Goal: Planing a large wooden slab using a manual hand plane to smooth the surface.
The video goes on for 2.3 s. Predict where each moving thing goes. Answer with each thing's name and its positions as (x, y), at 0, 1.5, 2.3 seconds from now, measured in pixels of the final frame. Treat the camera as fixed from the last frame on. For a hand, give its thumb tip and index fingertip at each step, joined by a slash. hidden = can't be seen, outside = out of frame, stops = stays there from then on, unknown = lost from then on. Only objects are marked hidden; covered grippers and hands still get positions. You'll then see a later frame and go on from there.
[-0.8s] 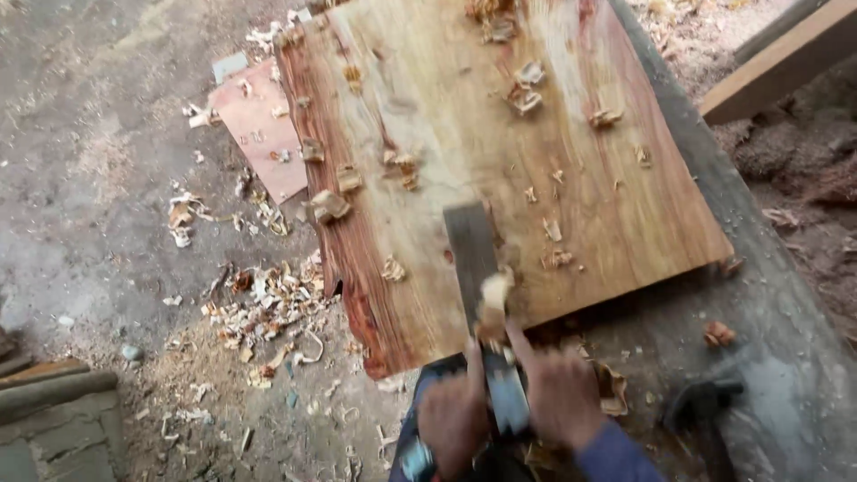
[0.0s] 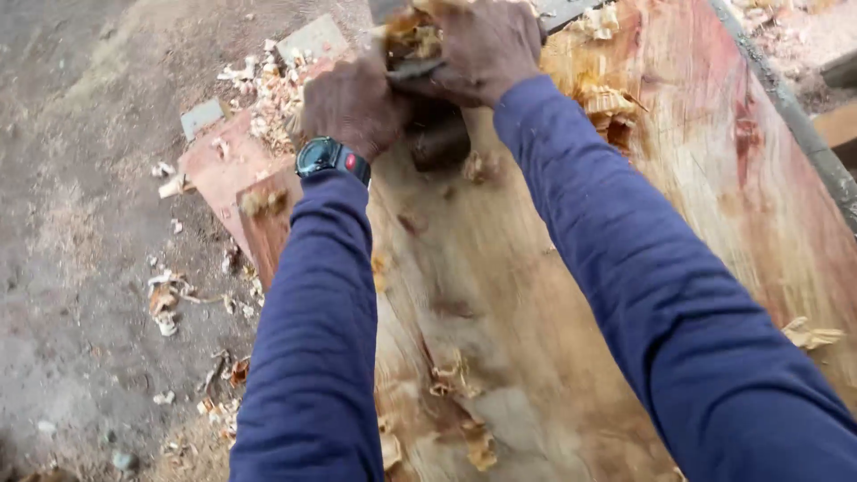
dark wooden hand plane: (412, 51) (426, 125) (463, 332)
left hand: (417, 108)/(388, 95) (413, 168)/(388, 153) (457, 416)/(443, 399)
right hand: (429, 88)/(462, 61) (451, 128)/(474, 124) (502, 383)/(492, 321)

